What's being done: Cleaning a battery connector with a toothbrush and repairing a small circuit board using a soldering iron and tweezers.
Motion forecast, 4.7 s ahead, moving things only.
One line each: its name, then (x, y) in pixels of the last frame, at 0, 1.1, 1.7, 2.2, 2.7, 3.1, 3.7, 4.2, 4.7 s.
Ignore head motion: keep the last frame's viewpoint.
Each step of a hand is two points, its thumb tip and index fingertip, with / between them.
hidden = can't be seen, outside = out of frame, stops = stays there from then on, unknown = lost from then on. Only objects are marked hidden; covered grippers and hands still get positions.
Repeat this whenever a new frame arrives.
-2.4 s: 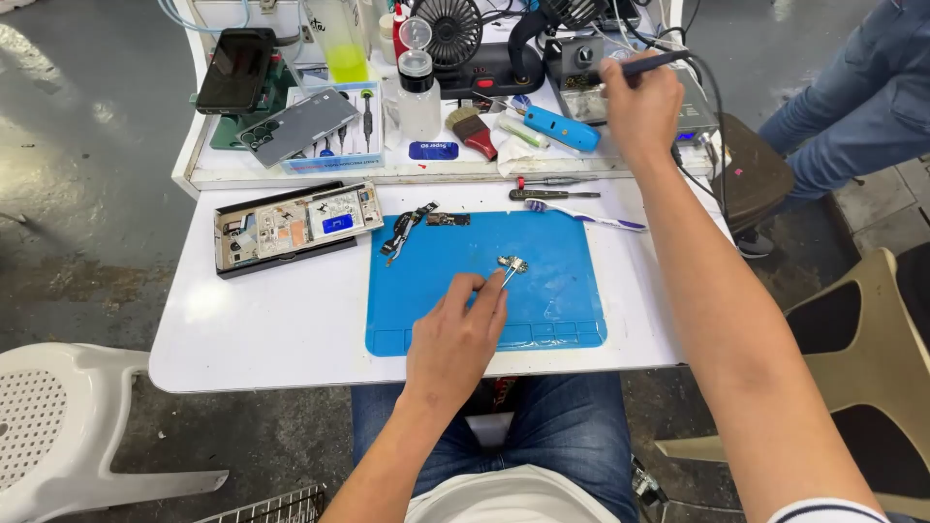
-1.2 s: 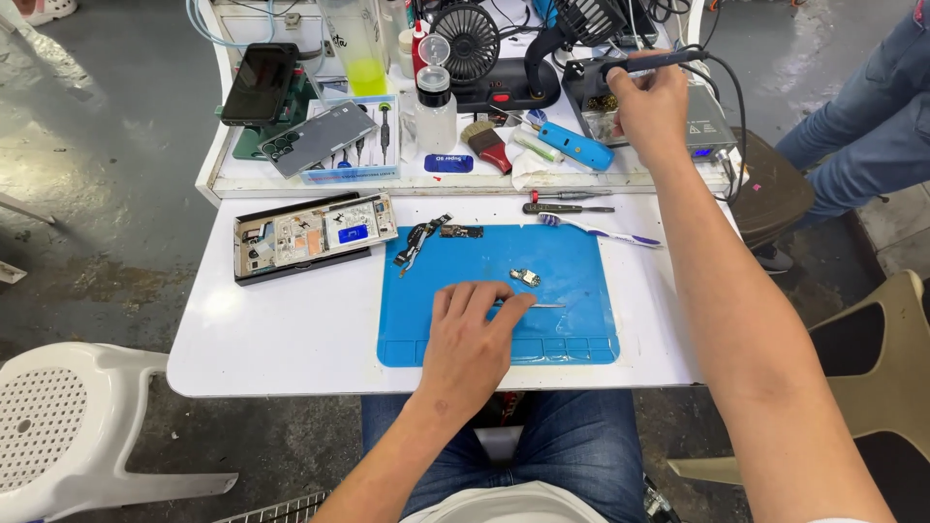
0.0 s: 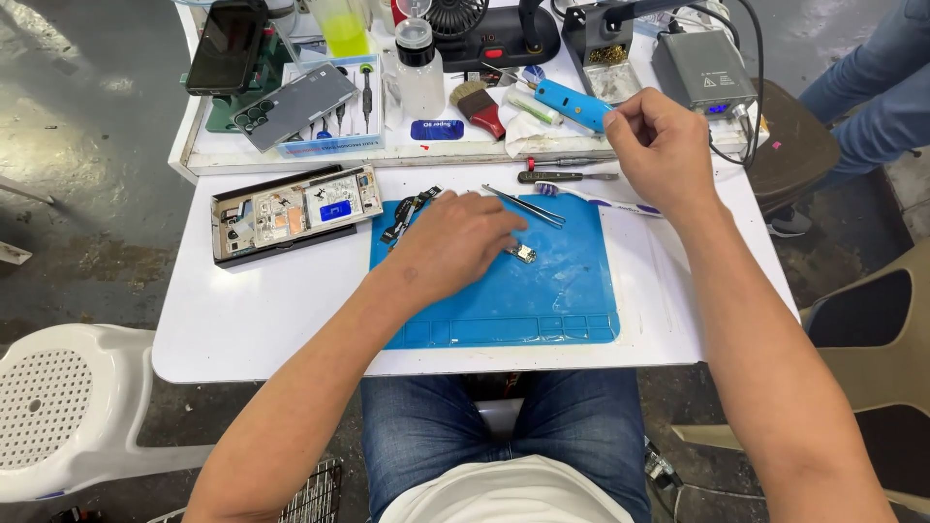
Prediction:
small circuit board with metal connector: (520, 251) (520, 251) (520, 251) (520, 251) (520, 251) (520, 251) (509, 266) stops
white and purple toothbrush: (599, 200) (585, 168) (461, 36) (462, 40) (519, 97) (612, 270) (586, 288) (562, 289) (556, 286)
left hand: (512, 242)/(523, 230) (515, 241)/(508, 210) (416, 43)/(403, 20) (420, 42)/(402, 31) (420, 95)/(399, 49) (495, 289)/(501, 268) (508, 286)/(505, 259) (509, 283)/(531, 223) (508, 283)/(531, 216)
right hand: (611, 119)/(617, 132) (609, 180)/(595, 172) (481, 33)/(483, 42) (479, 37)/(482, 54) (536, 86)/(540, 128) (632, 282)/(616, 267) (603, 301)/(594, 281) (585, 303)/(570, 283) (579, 297)/(564, 283)

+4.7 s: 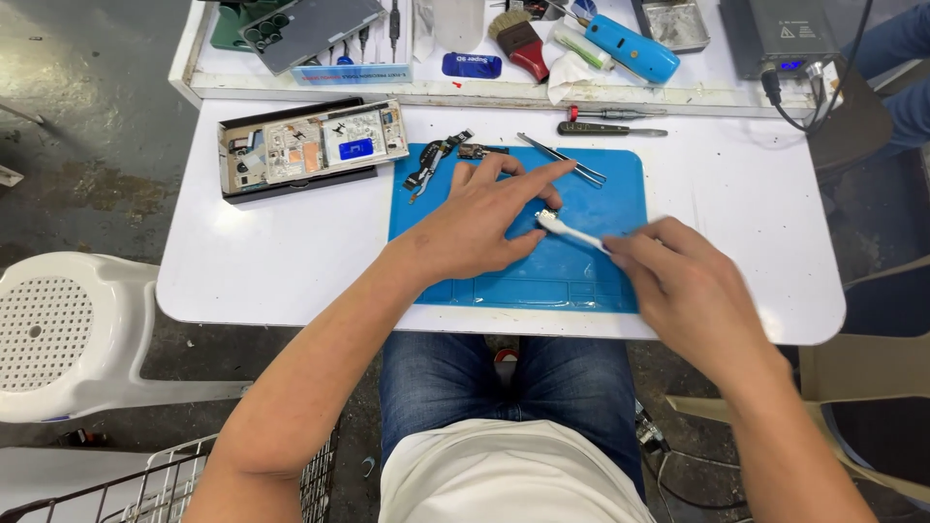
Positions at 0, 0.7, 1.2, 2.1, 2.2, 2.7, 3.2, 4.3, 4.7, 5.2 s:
white and purple toothbrush: (600, 244) (615, 233) (593, 227) (602, 229) (616, 236) (606, 239) (594, 240) (595, 227) (674, 221) (652, 212)
left hand: (542, 237)/(577, 165) (540, 237)/(575, 167) (536, 237)/(569, 158) (540, 238)/(557, 160) (539, 238)/(559, 159) (539, 236)/(566, 162) (541, 237)/(569, 159) (542, 235)/(565, 151) (548, 242)/(563, 208) (545, 229)/(546, 217)
right hand: (621, 258)/(605, 242) (644, 248)/(625, 229) (616, 242)/(601, 233) (620, 242)/(604, 229) (639, 247)/(622, 233) (629, 253)/(612, 240) (612, 250)/(596, 240) (614, 237)/(600, 230) (692, 230)/(676, 216) (635, 135)/(635, 126)

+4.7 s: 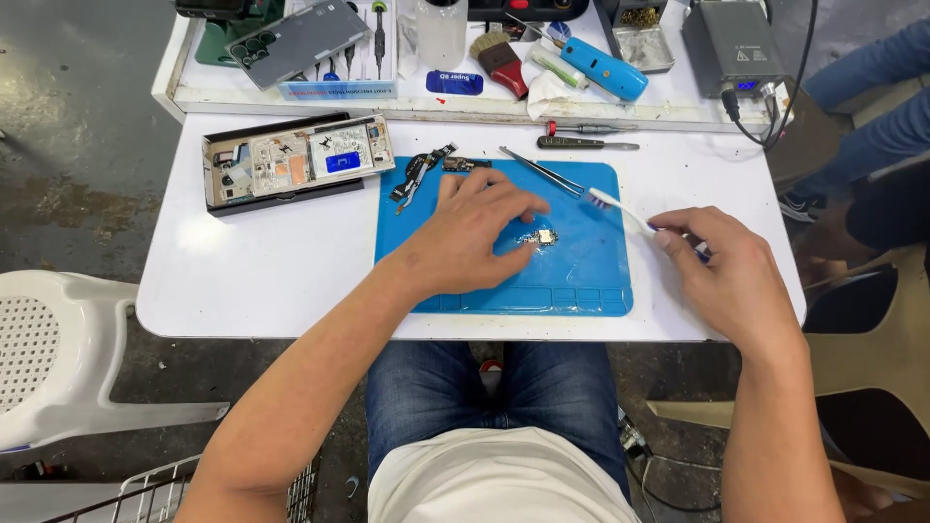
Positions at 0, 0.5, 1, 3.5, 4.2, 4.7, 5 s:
small circuit board with metal connector: (541, 237) (535, 232) (527, 228) (527, 228) (518, 235) (524, 230) (518, 223)
white tissue: (554, 96) (554, 96) (546, 98) hidden (561, 214) (549, 219) (524, 219)
left hand: (533, 248)/(546, 217) (529, 236)/(530, 225) (502, 176)/(501, 163) (448, 72)/(448, 71) (511, 244)/(519, 220) (506, 238)/(513, 234) (508, 241)/(516, 238)
right hand: (667, 236)/(651, 223) (611, 147)/(611, 139) (553, 84)/(558, 80) (530, 36)/(549, 33) (564, 207)/(555, 200) (560, 218)/(548, 215) (539, 221)/(530, 216)

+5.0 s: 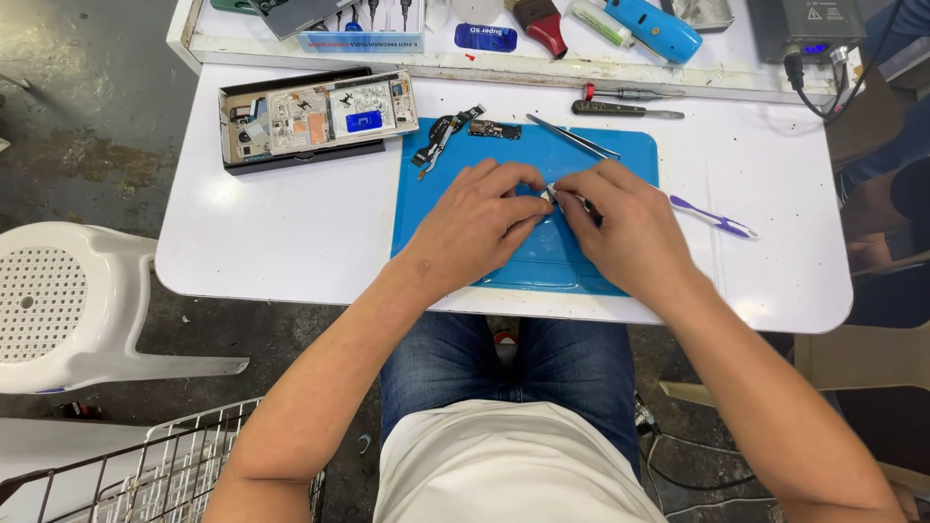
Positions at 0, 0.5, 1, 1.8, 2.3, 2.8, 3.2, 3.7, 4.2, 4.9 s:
small circuit board with metal connector: (548, 198) (549, 196) (546, 201) (525, 216) (532, 217) (541, 223) (611, 44) (601, 75) (597, 64) (590, 82)
white tissue: (555, 193) (574, 177) (574, 180) (533, 212) (557, 206) (572, 203) (657, 19) (621, 63) (642, 43) (620, 75)
left hand: (537, 216)/(545, 213) (535, 216)/(540, 214) (532, 212)/(539, 204) (530, 247)/(529, 235) (526, 242)/(525, 233) (533, 226)/(536, 214) (600, 63)/(604, 47) (592, 90)/(596, 74) (591, 83)/(593, 60) (594, 94)/(596, 69)
right hand: (571, 196)/(562, 191) (582, 177)/(577, 175) (585, 180)/(579, 174) (545, 223)/(539, 220) (562, 202)/(552, 194) (580, 196)/(572, 188) (662, 13)/(665, 16) (630, 41)/(637, 47) (649, 32)/(663, 21) (627, 57)/(629, 52)

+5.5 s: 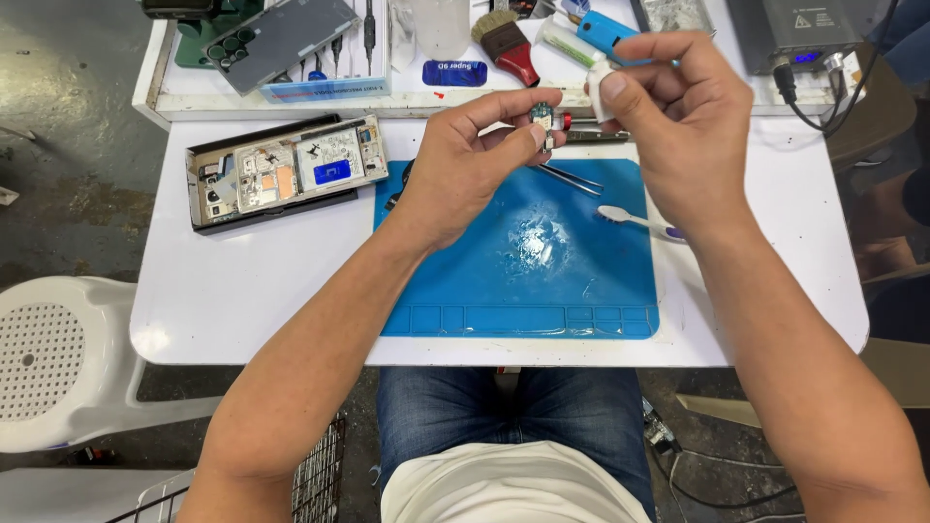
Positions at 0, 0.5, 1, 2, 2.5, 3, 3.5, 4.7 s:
small circuit board with metal connector: (542, 119) (550, 135) (555, 143) (561, 124) (556, 123) (543, 124) (549, 111) hidden
white tissue: (597, 90) (564, 129) (568, 137) (602, 112) (592, 124) (569, 146) (581, 115) (565, 124)
left hand: (544, 129)/(561, 96) (555, 144)/(557, 81) (553, 150)/(554, 78) (554, 141)/(557, 111) (549, 137)/(553, 109) (554, 139)/(549, 67) (544, 127)/(553, 86) (549, 142)/(548, 113)
right hand: (603, 80)/(616, 63) (576, 110)/(576, 105) (564, 119)/(558, 111) (601, 84)/(592, 77) (595, 90)/(590, 87) (564, 115)/(567, 111) (596, 93)/(598, 82) (592, 103)/(585, 95)

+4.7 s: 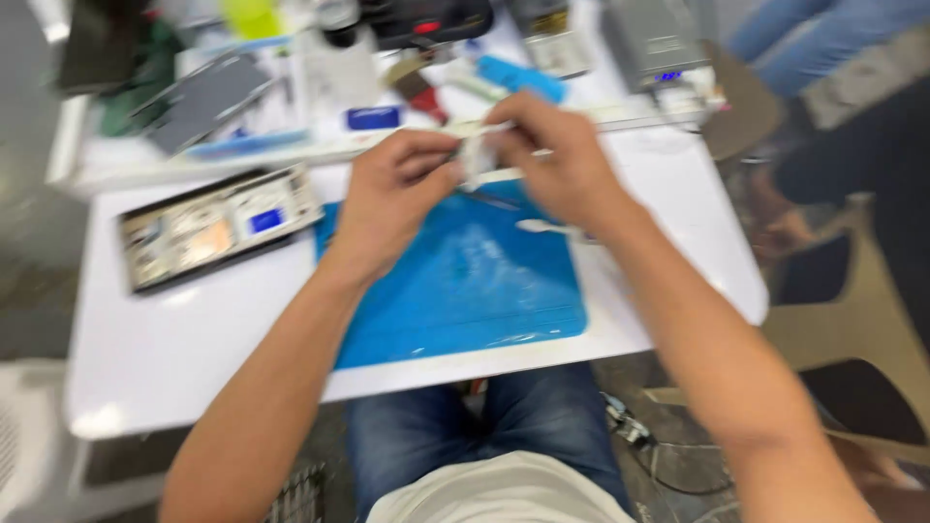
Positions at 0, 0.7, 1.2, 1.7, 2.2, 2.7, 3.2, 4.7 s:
small circuit board with metal connector: hidden (453, 168) (465, 149) (465, 148) (459, 143) (466, 148) (455, 142) (466, 148)
white tissue: (477, 151) (475, 163) (501, 133) (495, 132) (506, 111) (505, 124) (478, 144) (510, 117)
left hand: (465, 168)/(460, 143) (472, 176)/(457, 115) (456, 156)/(461, 141) (454, 155)/(461, 135) (457, 158)/(457, 133) (460, 162)/(467, 136) (459, 160)/(453, 117) (453, 167)/(453, 118)
right hand: (497, 131)/(489, 125) (466, 162)/(467, 154) (496, 110)/(498, 111) (500, 114)/(494, 105) (510, 98)/(511, 90) (506, 108)/(504, 105) (480, 135)/(475, 124) (518, 93)/(511, 87)

